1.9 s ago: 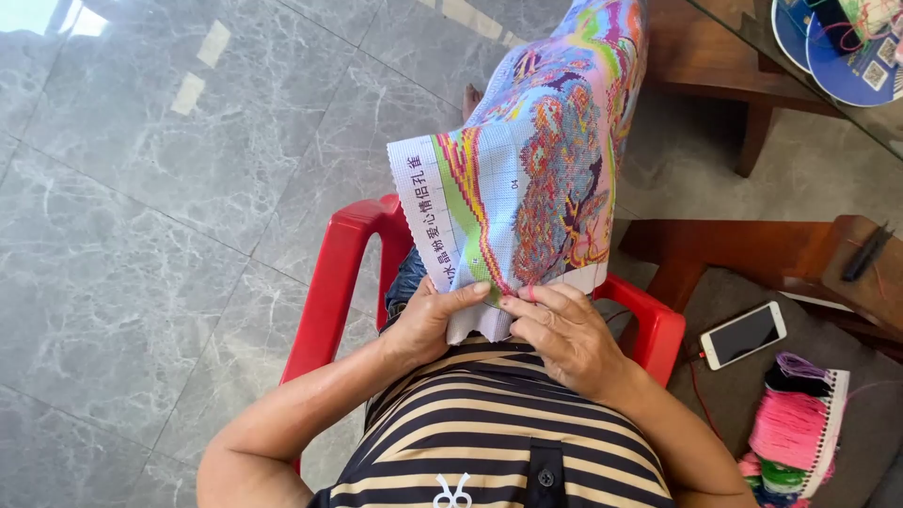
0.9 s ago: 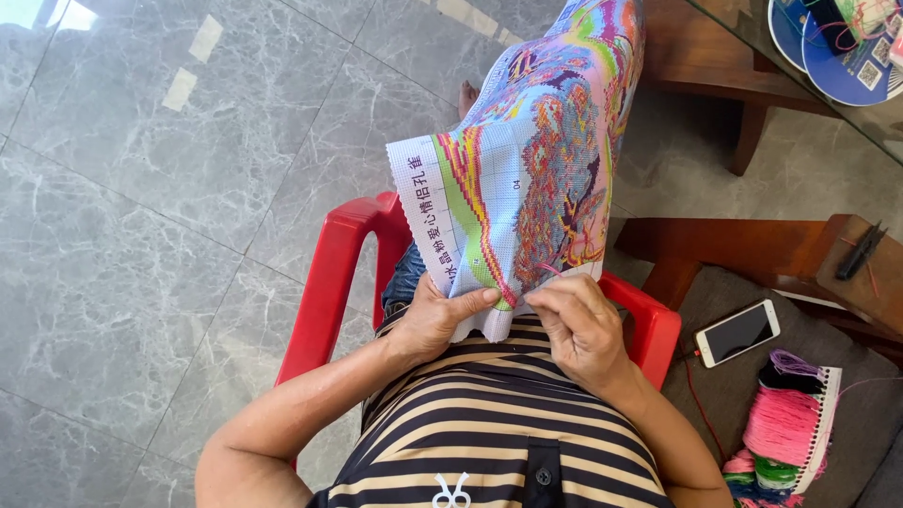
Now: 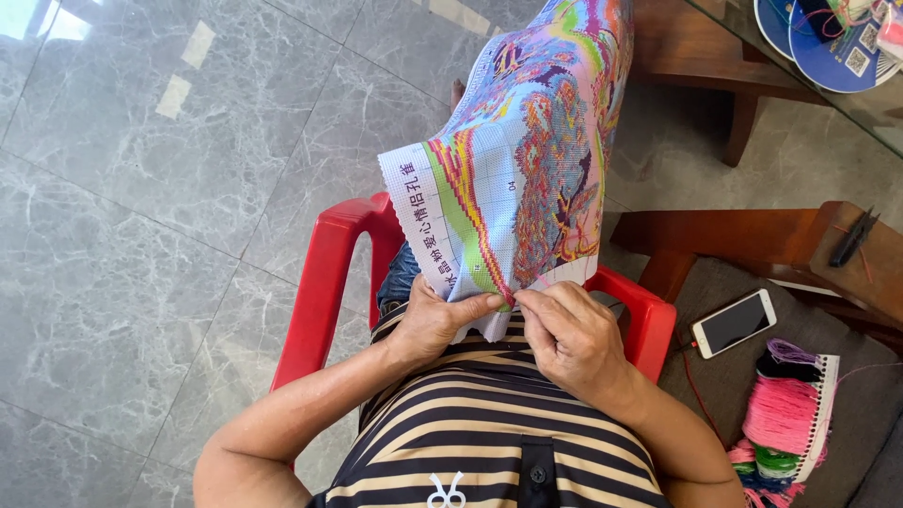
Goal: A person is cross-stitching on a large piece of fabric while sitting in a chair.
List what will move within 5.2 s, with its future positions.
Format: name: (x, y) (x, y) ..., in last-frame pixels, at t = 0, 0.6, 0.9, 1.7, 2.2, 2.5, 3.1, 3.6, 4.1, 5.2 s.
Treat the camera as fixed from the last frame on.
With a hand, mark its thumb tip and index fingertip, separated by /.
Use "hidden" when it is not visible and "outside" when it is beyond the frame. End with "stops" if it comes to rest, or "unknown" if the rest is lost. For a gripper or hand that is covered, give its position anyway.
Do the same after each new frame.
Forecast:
needle with pink thread: (514, 296) (511, 294) (510, 294) (508, 291) (549, 288) (506, 288) stops
left hand: (508, 297)/(501, 267) (507, 286)/(500, 259) (506, 282)/(498, 259) stops
right hand: (530, 302)/(516, 299) (523, 299)/(511, 299) (521, 294)/(513, 298) (515, 291)/(510, 295) (563, 286)/(555, 286) (519, 291)/(507, 289) (526, 291)/(509, 289) (525, 288)/(506, 285) (524, 291)/(508, 287) (511, 279)/(497, 281)

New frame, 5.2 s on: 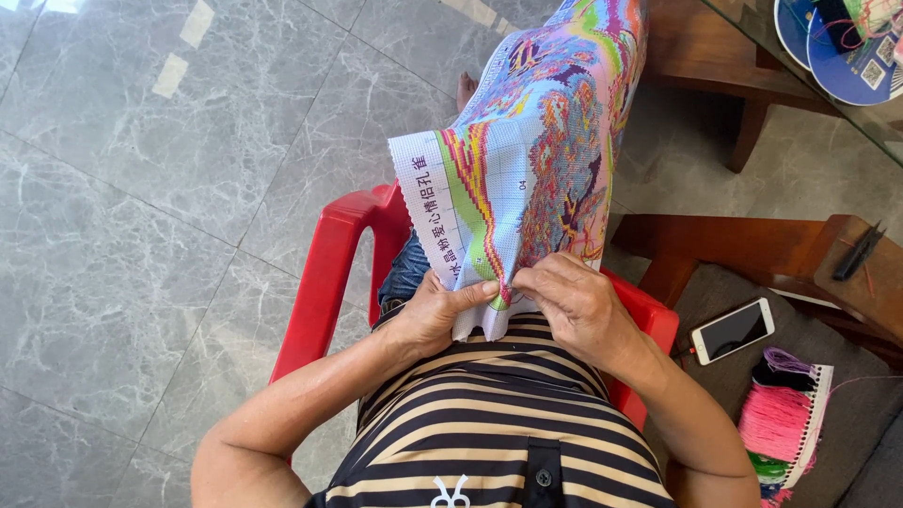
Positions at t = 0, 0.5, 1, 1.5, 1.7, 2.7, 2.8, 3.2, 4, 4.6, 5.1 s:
colorful cross-stitch fabric: (542, 155) (543, 156) (544, 154) (534, 154) (527, 147) (522, 139) (523, 138) (526, 144) (544, 157) (544, 159) (554, 153)
needle with pink thread: (512, 286) (513, 287) (519, 286) (492, 286) (495, 277) (504, 256) (504, 255) (554, 275) (703, 444) (544, 284) (547, 300)
left hand: (508, 284)/(501, 258) (507, 284)/(501, 257) (508, 290)/(502, 258) (493, 267)/(479, 246) (482, 255)/(476, 245) (489, 276)/(479, 247) (488, 277)/(479, 247) (499, 281)/(494, 254) (516, 283)/(512, 253) (537, 295)/(533, 260) (549, 283)/(545, 258)
right hand: (521, 283)/(506, 285) (520, 287)/(507, 286) (534, 286)/(521, 285) (497, 292)/(491, 295) (503, 277)/(495, 283) (509, 249)/(508, 255) (510, 250)/(509, 255) (579, 284)/(573, 284) (736, 402)/(742, 400) (553, 281)/(547, 283) (548, 312)/(541, 312)

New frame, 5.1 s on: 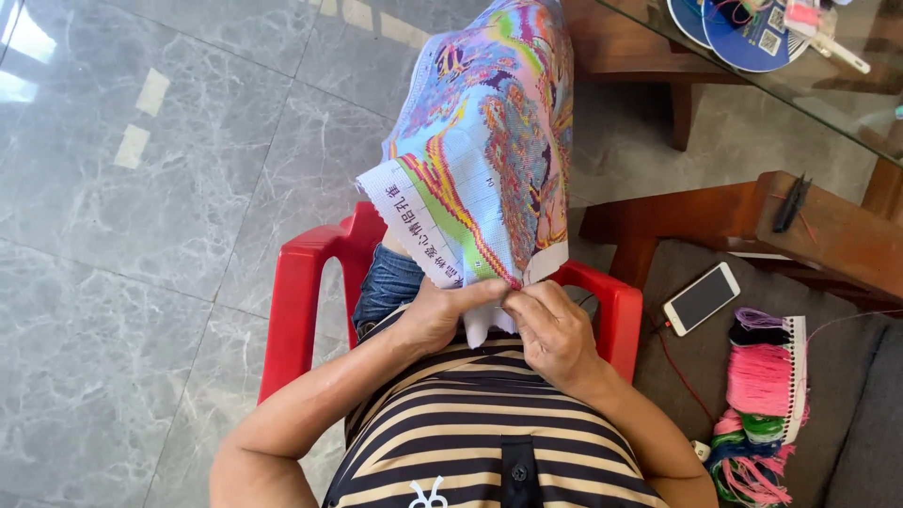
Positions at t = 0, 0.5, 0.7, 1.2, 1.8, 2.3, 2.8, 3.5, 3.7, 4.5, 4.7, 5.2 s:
colorful cross-stitch fabric: (487, 155) (503, 159) (503, 161) (510, 163) (509, 159) (515, 156) (516, 157) (499, 157) (453, 211) (500, 200) (511, 209) (496, 205)
needle with pink thread: (508, 294) (532, 298) (541, 305) (549, 311) (550, 305) (551, 304) (553, 303) (564, 290) (581, 342) (543, 340) (549, 341) (557, 344)
left hand: (504, 276)/(498, 254) (526, 289)/(522, 271) (535, 311)/(538, 292) (536, 308)/(535, 296) (541, 307)/(535, 285) (545, 303)/(537, 282) (543, 302)/(534, 277) (472, 242)/(473, 231) (439, 338)/(427, 309) (504, 288)/(501, 267) (528, 301)/(522, 279) (537, 309)/(529, 282)
right hand: (511, 304)/(504, 306) (534, 304)/(535, 298) (547, 311)/(543, 307) (558, 316)/(547, 314) (561, 313)/(547, 313) (563, 310)/(546, 313) (564, 308)/(551, 313) (569, 298)/(564, 301) (599, 341)/(595, 336) (550, 344)/(550, 340) (559, 344)/(559, 344) (572, 347)/(558, 353)

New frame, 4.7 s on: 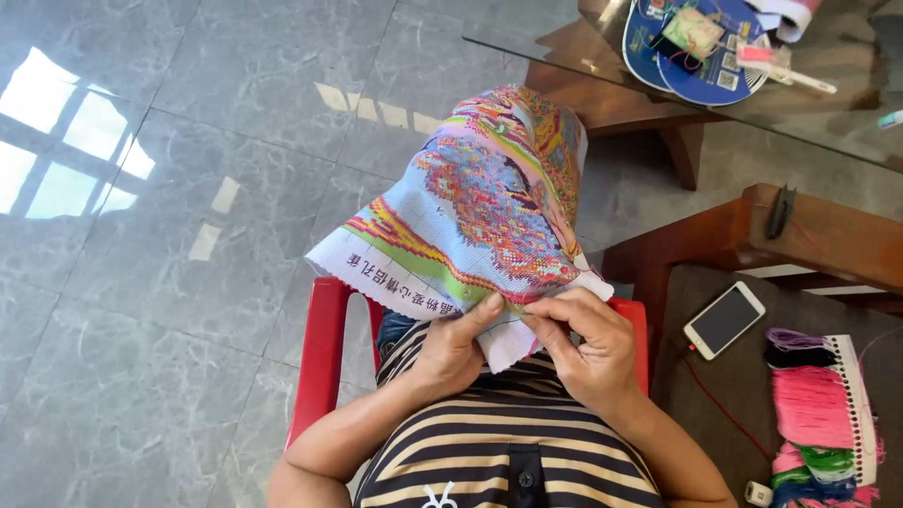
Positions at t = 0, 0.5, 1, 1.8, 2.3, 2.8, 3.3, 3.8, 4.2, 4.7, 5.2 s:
colorful cross-stitch fabric: (483, 212) (476, 215) (477, 211) (475, 209) (471, 211) (462, 208) (463, 210) (461, 212) (450, 205) stops
needle with pink thread: (518, 309) (526, 313) (526, 311) (522, 298) (524, 303) (529, 300) (524, 303) (527, 305) (499, 298) (452, 305) (465, 290)
left hand: (504, 284)/(501, 271) (518, 298)/(513, 279) (515, 304)/(507, 279) (516, 292)/(508, 270) (518, 293)/(516, 275) (521, 296)/(515, 275) (517, 295)/(512, 273) (518, 304)/(514, 277) (499, 302)/(487, 276) (464, 314)/(458, 293) (465, 309)/(464, 288)
right hand: (527, 312)/(525, 310) (540, 316)/(527, 319) (539, 314)/(527, 319) (531, 297)/(529, 302) (529, 302)/(533, 304) (531, 306)/(538, 292) (524, 310)/(527, 295) (529, 311)/(544, 304) (497, 297)/(513, 289) (457, 303)/(451, 300) (471, 262)/(469, 267)

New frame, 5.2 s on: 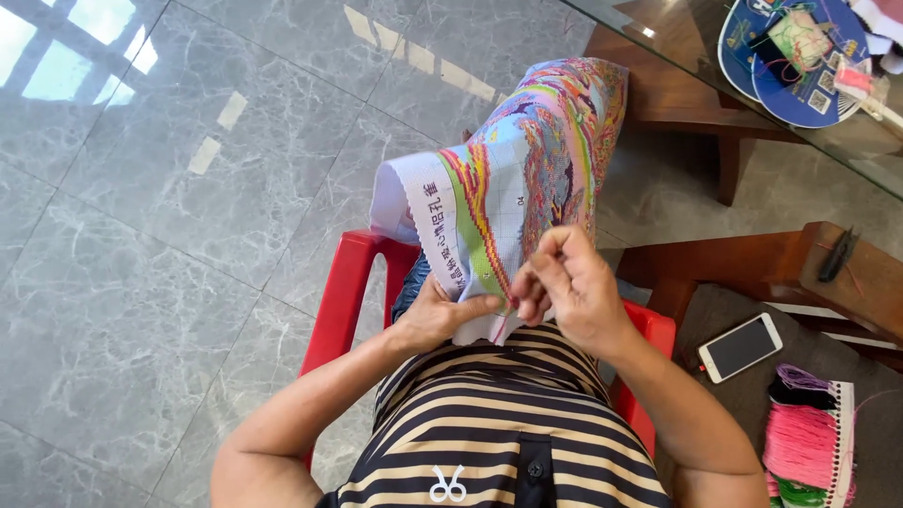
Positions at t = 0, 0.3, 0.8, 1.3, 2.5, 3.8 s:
colorful cross-stitch fabric: (515, 190) (505, 188) (506, 182) (503, 182) (503, 160) (504, 169)
needle with pink thread: (519, 285) (523, 242) (610, 213) (673, 193) (442, 235) (445, 271)
left hand: (510, 301)/(512, 279) (477, 280)/(475, 271) (466, 268)/(461, 259) (470, 267)/(463, 254) (432, 240)/(433, 239) (438, 286)/(438, 282)
right hand: (533, 256)/(528, 260) (536, 200)/(533, 202) unknown

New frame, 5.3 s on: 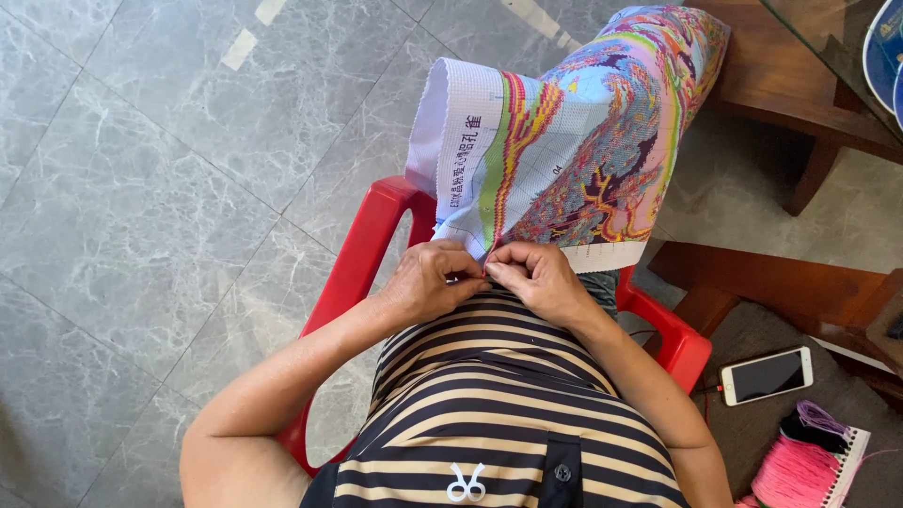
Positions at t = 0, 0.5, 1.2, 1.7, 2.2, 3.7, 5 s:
needle with pink thread: (484, 270) (489, 259) (486, 263) (491, 250) (498, 256) (489, 277) (576, 283)
left hand: (483, 284)/(480, 279) (483, 268)/(488, 265) (478, 262)/(486, 264) (476, 246)/(480, 247) (479, 245)/(477, 225) (482, 287)/(501, 247) (467, 266)/(475, 182)
right hand: (489, 265)/(481, 267) (493, 268)/(487, 272) (505, 251)/(492, 254) (500, 269)/(496, 269) (496, 284)/(494, 284) (513, 278)/(497, 267) (525, 337)/(519, 341)

